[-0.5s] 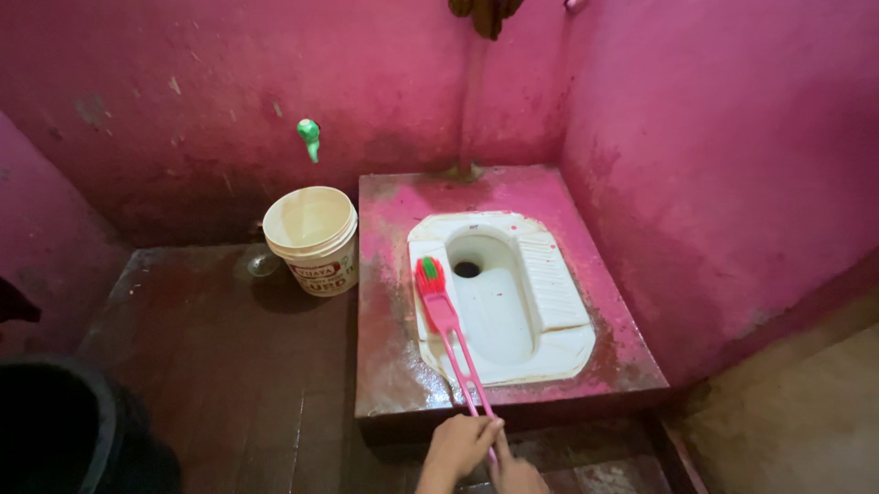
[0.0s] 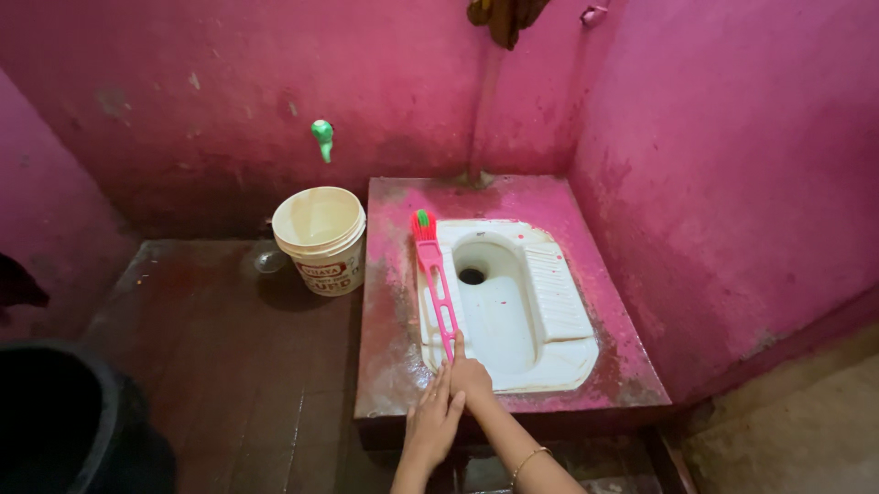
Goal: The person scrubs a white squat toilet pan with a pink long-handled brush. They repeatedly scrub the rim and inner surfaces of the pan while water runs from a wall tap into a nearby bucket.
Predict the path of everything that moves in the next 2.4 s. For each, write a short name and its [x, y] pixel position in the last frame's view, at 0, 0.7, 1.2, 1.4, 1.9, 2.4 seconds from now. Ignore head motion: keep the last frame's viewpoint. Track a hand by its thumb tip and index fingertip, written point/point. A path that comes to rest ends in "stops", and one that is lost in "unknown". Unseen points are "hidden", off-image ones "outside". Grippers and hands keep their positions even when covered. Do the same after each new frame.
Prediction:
pink long-handled toilet brush: [437, 285] [446, 313] [467, 343] [465, 357] [444, 285] [442, 294]
left hand: [464, 394]/[446, 365] [503, 434]/[480, 410] [519, 444]/[503, 471] [539, 475]/[510, 475] [471, 390]/[453, 357] [461, 379]/[450, 356]
right hand: [446, 360]/[463, 326] [467, 417]/[485, 372] [498, 472]/[511, 416] [496, 472]/[509, 421] [452, 360]/[468, 328] [455, 382]/[472, 343]

